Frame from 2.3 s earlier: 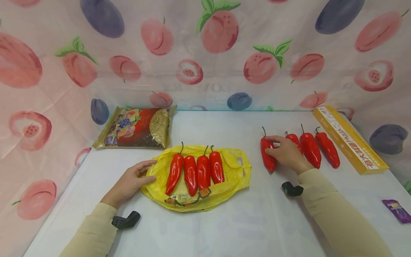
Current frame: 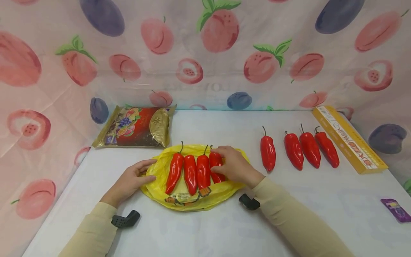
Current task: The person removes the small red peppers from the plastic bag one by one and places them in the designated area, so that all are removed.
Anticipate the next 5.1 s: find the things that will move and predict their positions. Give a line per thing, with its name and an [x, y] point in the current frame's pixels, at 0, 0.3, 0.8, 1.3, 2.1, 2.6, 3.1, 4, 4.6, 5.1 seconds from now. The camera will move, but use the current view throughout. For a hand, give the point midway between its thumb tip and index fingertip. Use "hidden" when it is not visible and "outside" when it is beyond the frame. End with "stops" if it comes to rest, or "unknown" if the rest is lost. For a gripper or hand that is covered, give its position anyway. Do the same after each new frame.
small red pepper: [216, 167] [216, 168] [215, 168] [215, 168] [218, 159] [232, 146] [266, 144] [336, 158] [338, 170] [336, 173]
right hand: [212, 160] [211, 161] [209, 161] [208, 164] [211, 158] [226, 143] [259, 140] [328, 151] [332, 164] [331, 167]

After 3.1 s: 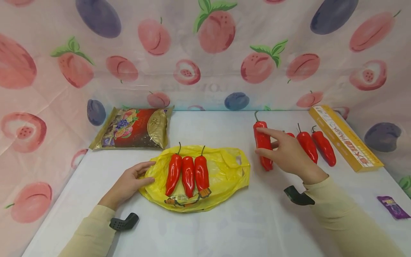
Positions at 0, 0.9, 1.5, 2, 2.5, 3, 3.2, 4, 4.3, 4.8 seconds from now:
small red pepper: [263, 144] [333, 157] [335, 168] [333, 172] [331, 173] [328, 171] stops
right hand: [257, 140] [325, 150] [329, 163] [328, 166] [327, 167] [324, 165] [324, 165] [328, 164] [330, 165] [323, 152]

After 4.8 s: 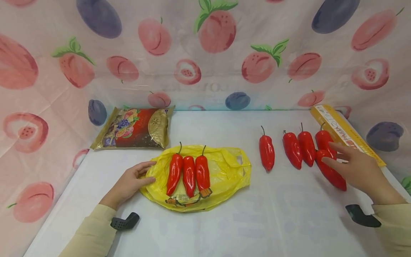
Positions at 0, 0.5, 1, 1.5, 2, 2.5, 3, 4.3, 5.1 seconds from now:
small red pepper: [202, 172] [202, 172] [202, 172] [202, 172] [204, 172] [208, 167] [217, 152] [294, 159] [314, 166]
right hand: [324, 152] [263, 153] [217, 160] [202, 167] [199, 168] [204, 164] [213, 150] [290, 156] [313, 163]

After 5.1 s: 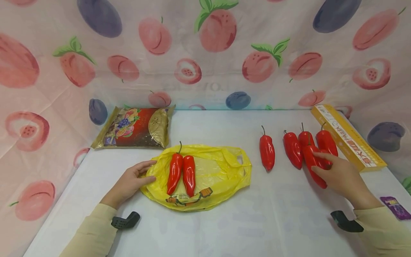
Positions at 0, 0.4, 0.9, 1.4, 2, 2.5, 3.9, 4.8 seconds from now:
right hand: [313, 163] [310, 164] [305, 164] [304, 165] [306, 165] [301, 155] [201, 163] [184, 172]

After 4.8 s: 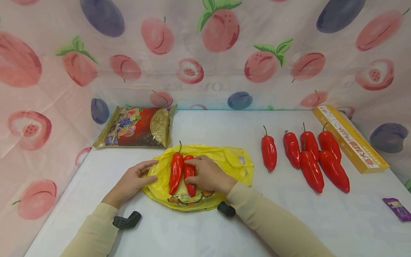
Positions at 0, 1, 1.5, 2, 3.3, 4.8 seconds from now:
small red pepper: [190, 175] [207, 170] [214, 167] [213, 166] [262, 152] [290, 173]
right hand: [185, 172] [204, 168] [211, 166] [209, 165] [259, 150] [286, 170]

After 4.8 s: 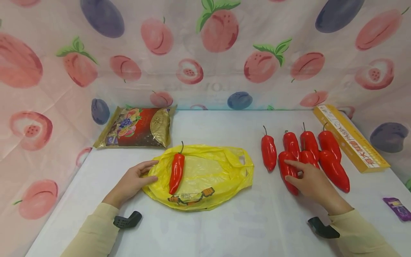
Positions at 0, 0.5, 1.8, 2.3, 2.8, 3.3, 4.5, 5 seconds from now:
small red pepper: [177, 173] [177, 173] [177, 173] [177, 173] [177, 173] [177, 173] [187, 171] [200, 169]
right hand: [285, 169] [284, 171] [285, 163] [240, 156] [196, 162] [178, 166] [183, 168] [196, 166]

